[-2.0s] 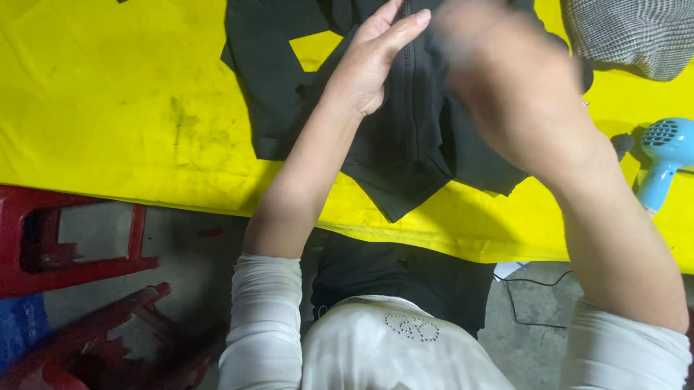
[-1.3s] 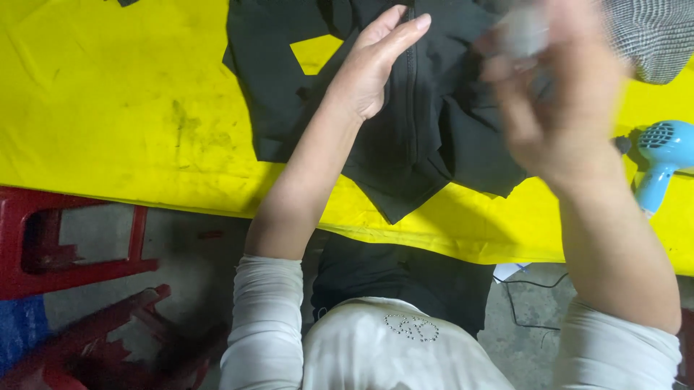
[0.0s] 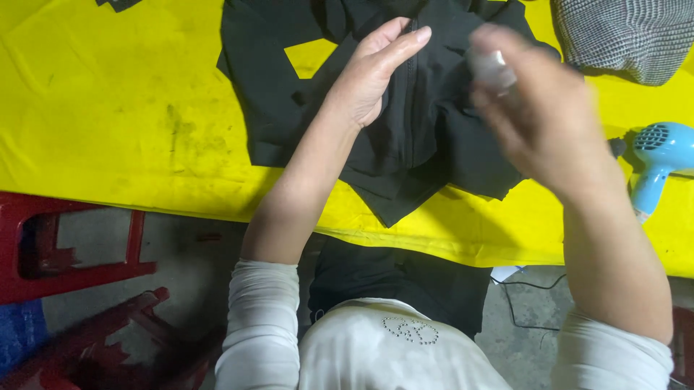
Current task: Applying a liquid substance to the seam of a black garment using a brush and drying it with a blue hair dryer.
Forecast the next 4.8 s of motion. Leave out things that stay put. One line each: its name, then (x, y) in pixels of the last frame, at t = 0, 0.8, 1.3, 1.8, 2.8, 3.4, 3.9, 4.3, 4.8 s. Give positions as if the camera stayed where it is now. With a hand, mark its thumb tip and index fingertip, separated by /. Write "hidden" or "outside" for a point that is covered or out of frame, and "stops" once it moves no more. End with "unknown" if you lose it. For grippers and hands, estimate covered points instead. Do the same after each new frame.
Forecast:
black zippered garment: (399, 92) (401, 91) (403, 94) (418, 96) (429, 90) (425, 94) stops
small clear spray bottle: (491, 70) (499, 65) (586, 84) (639, 95) (610, 111) stops
blue hair dryer: (663, 154) (663, 154) (663, 154) (663, 154) (663, 154) (685, 146) outside (635, 139) (531, 143)
left hand: (423, 40)/(410, 15) (427, 35)/(411, 11) (429, 39)/(437, 22) (429, 69)/(413, 39) (423, 111)/(424, 76) (419, 91)/(423, 56) (426, 76)/(429, 42) stops
right hand: (477, 95)/(480, 40) (485, 80)/(503, 40) (467, 101)/(442, 68) (638, 87)/(663, 79) (651, 183)/outside (647, 172)/(672, 175) outside (600, 197)/(561, 197) (534, 195)/(534, 176)

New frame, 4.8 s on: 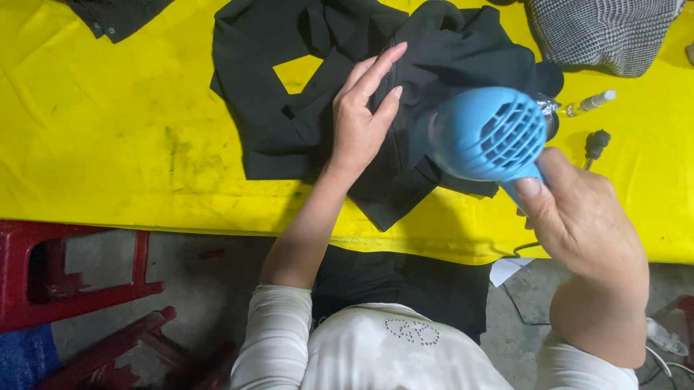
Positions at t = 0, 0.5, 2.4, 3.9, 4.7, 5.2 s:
black zippered garment: (401, 103) (395, 109) (393, 101) (378, 95) (381, 97) (383, 99)
blue hair dryer: (490, 138) hidden outside (674, 137) stops
swab brush with dark cloth tip: (592, 155) (592, 155) (592, 155) (581, 94) (601, 81) (467, 91)
left hand: (402, 87)/(402, 51) (415, 48)/(401, 9) (406, 35)/outside (356, 3)/outside (374, 25)/outside (397, 39)/(368, 19)
right hand: (512, 188)/(514, 170) (584, 185)/(540, 161) (688, 155)/outside (578, 137)/(583, 118) (606, 138)/(609, 121) (447, 161)/(450, 137)

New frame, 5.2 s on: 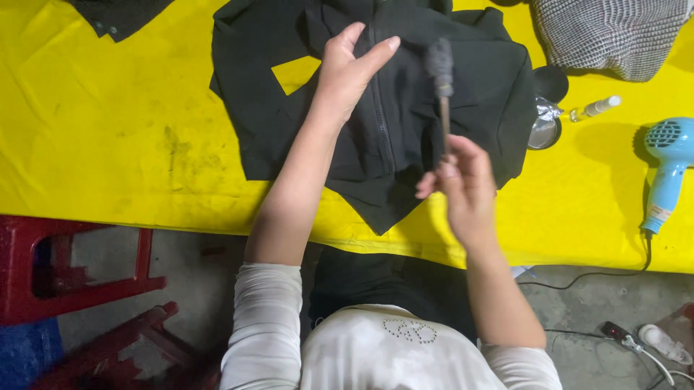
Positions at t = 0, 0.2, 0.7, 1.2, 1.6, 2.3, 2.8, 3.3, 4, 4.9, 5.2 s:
swab brush with dark cloth tip: (445, 108) (415, 96) (409, 118) (423, 124) (448, 97) (410, 111) (418, 117) (451, 107) (424, 85) (439, 77) (403, 113)
left hand: (392, 43)/(365, 21) (385, 45)/(364, 23) (375, 39)/(353, 17) (381, 42)/(359, 17) (388, 50)/(367, 26) (386, 49)/(365, 27) (379, 45)/(358, 23) (374, 46)/(353, 24) (385, 59)/(365, 33) (383, 56)/(362, 32) (377, 45)/(356, 25)
right hand: (441, 168)/(445, 144) (403, 155)/(414, 123) (407, 165)/(411, 134) (417, 163)/(422, 137) (438, 138)/(448, 108) (397, 167)/(405, 138) (418, 159)/(419, 130) (435, 154)/(449, 127) (416, 146)/(425, 112) (437, 125)/(443, 92) (401, 168)/(407, 139)

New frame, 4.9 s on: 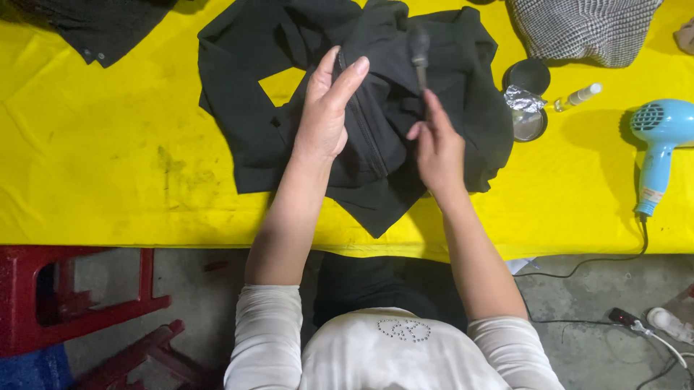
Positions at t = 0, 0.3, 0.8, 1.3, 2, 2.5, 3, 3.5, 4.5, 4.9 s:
swab brush with dark cloth tip: (422, 78) (389, 115) (403, 110) (405, 106) (413, 114) (425, 115) (464, 30) (530, 50) (406, 133) (386, 104)
left hand: (363, 64)/(341, 42) (355, 53)/(334, 35) (354, 48)/(331, 31) (352, 51)/(329, 34) (367, 88)/(333, 66) (342, 82)/(336, 65) (350, 82)/(350, 81) (379, 53)/(367, 42) (372, 134)/(325, 93) (358, 115)/(348, 99)
right hand: (423, 126)/(425, 93) (391, 170)/(394, 142) (405, 156)/(407, 125) (402, 151)/(406, 124) (412, 160)/(413, 136) (421, 156)/(422, 136) (466, 69)/(473, 65) (511, 77)/(524, 81) (433, 173)/(424, 149) (425, 137)/(407, 118)

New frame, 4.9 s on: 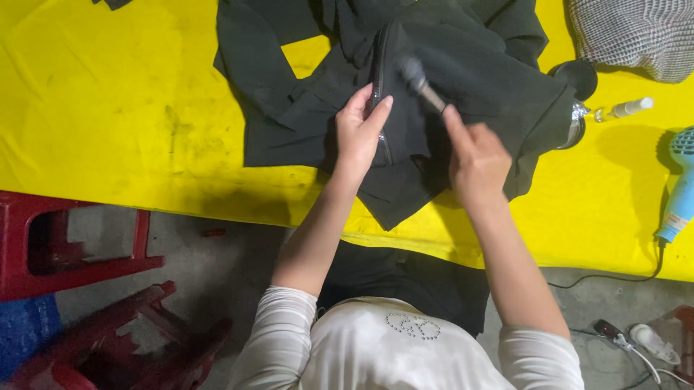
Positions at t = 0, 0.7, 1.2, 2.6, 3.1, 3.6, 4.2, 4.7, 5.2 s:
black zippered garment: (390, 89) (396, 90) (400, 95) (409, 94) (393, 94) (395, 93) (388, 94) stops
small clear spray bottle: (623, 109) (623, 109) (623, 109) (623, 109) outside (505, 35) (507, 56) (510, 80) (514, 21)
swab brush with dark cloth tip: (429, 94) (473, 89) (476, 92) (624, 198) stops
left hand: (393, 102)/(383, 82) (394, 55)/(371, 18) (413, 49)/(403, 14) (424, 25)/outside (424, 24)/outside (424, 23)/(418, 1) (416, 23)/(416, 5) stops
right hand: (462, 135)/(446, 112) (477, 156)/(473, 120) (458, 143)/(457, 110) (628, 139)/(670, 128) outside (485, 59)/(488, 19) (651, 27)/(608, 45) (529, 92)/(524, 26) (474, 108)/(446, 81)

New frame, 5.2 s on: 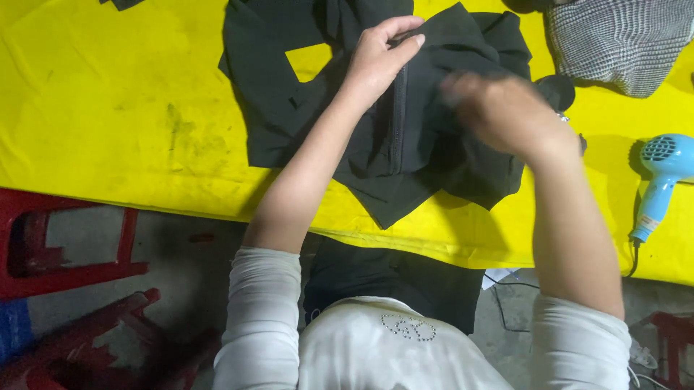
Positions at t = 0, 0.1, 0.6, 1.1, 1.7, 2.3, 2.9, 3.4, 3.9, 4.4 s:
black zippered garment: (390, 100) (391, 101) (393, 98) (401, 102) (397, 101) (391, 101) (404, 101) (406, 102) (405, 101) (399, 101)
small clear spray bottle: (514, 30) (514, 24) (684, 39) (628, 117) (618, 117) stops
blue hair dryer: (668, 165) (668, 165) (668, 165) (668, 165) (675, 163) (641, 140) (573, 95) (606, 103) (559, 139) outside
left hand: (420, 40)/(420, 20) (419, 43)/(418, 23) (419, 40)/(418, 18) (422, 46)/(417, 18) (420, 49)/(415, 23) (436, 41)/(426, 16) (455, 43)/(448, 41) (458, 44)/(450, 41) (457, 42)/(449, 43) (453, 36)/(448, 36)
right hand: (471, 113)/(447, 88) (516, 45)/(512, 0) (657, 52)/(688, 16) (614, 121)/(634, 99) (660, 185)/outside (683, 217)/(681, 226) (553, 163)/(532, 145) (587, 173)/(553, 154) (570, 202)/(536, 188) (674, 193)/(692, 174)

